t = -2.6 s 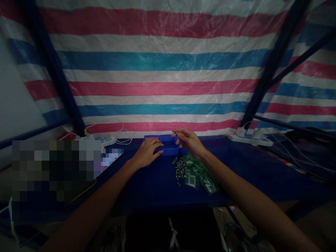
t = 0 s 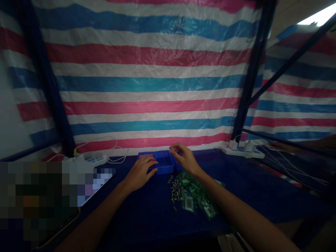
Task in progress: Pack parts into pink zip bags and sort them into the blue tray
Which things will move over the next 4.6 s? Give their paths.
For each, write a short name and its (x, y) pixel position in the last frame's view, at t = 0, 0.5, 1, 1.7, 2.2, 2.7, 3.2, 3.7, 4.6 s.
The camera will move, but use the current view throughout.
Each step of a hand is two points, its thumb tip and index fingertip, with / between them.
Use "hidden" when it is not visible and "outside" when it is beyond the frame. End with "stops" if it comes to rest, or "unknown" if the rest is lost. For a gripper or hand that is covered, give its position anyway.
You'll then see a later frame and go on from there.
small metal part: hidden hidden hidden hidden hidden hidden hidden (168, 162) (171, 150)
right hand: (170, 151)/(170, 149) (170, 155)/(170, 151) (169, 153)/(170, 156) (171, 163)/(172, 163) (171, 164)/(172, 165) (172, 171)/(170, 173) (175, 177)/(173, 180) (169, 164)/(169, 162) (171, 151)/(167, 152)

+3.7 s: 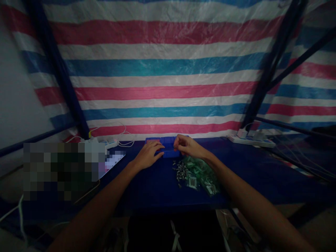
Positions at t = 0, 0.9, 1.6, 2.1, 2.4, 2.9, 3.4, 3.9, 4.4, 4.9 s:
small metal part: (175, 146) (179, 135) stops
left hand: (163, 153)/(165, 147) (164, 153)/(165, 147) (164, 154)/(165, 147) (163, 158)/(165, 147) (165, 160)/(166, 147) (167, 164)/(168, 148) (164, 164)/(170, 150) (167, 166)/(170, 147) (166, 157)/(169, 146) (166, 158)/(169, 147)
right hand: (176, 148)/(176, 146) (178, 136)/(174, 137) (181, 132)/(179, 132) stops

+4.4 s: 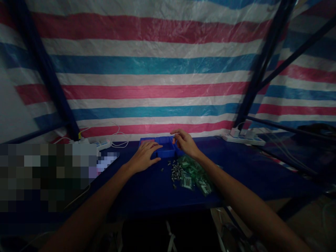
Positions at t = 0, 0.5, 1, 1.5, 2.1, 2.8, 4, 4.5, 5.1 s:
small metal part: (162, 169) (162, 169) (161, 164) (161, 163) (159, 164) hidden (160, 161) (160, 161) hidden
left hand: (160, 158)/(163, 147) (161, 158)/(163, 147) (161, 162)/(163, 146) (160, 161)/(163, 146) (160, 157)/(164, 147) (164, 168)/(159, 167) (159, 164)/(163, 164) stops

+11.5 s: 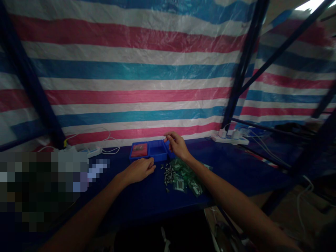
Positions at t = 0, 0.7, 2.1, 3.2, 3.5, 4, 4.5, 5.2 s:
small metal part: (167, 137) (167, 137) (166, 138) (160, 143) (161, 142) (159, 143) (162, 139) (161, 143)
right hand: (167, 135)/(165, 136) (165, 138)/(164, 136) (165, 138)/(163, 137) (161, 144)/(157, 142) (161, 143)/(157, 141) (159, 145)/(158, 143) (163, 140)/(159, 140) (161, 145)/(160, 143)

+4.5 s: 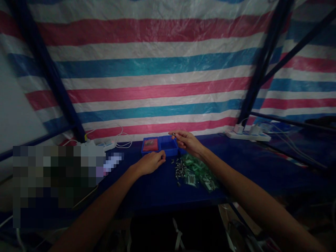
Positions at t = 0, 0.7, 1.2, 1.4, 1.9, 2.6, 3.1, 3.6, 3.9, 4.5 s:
small metal part: (173, 134) (172, 139) (174, 143) (174, 144) (172, 147) hidden hidden hidden hidden hidden
small metal part: hidden hidden hidden hidden hidden hidden (171, 162) (170, 149) (171, 141) (175, 136)
right hand: (174, 135)/(171, 135) (172, 140)/(171, 139) (174, 144)/(176, 145) (174, 145)/(176, 146) (172, 149)/(175, 150) (175, 163)/(176, 163) (173, 164)/(173, 162) (172, 152)/(171, 152) (174, 143)/(171, 142) (175, 135)/(174, 136)

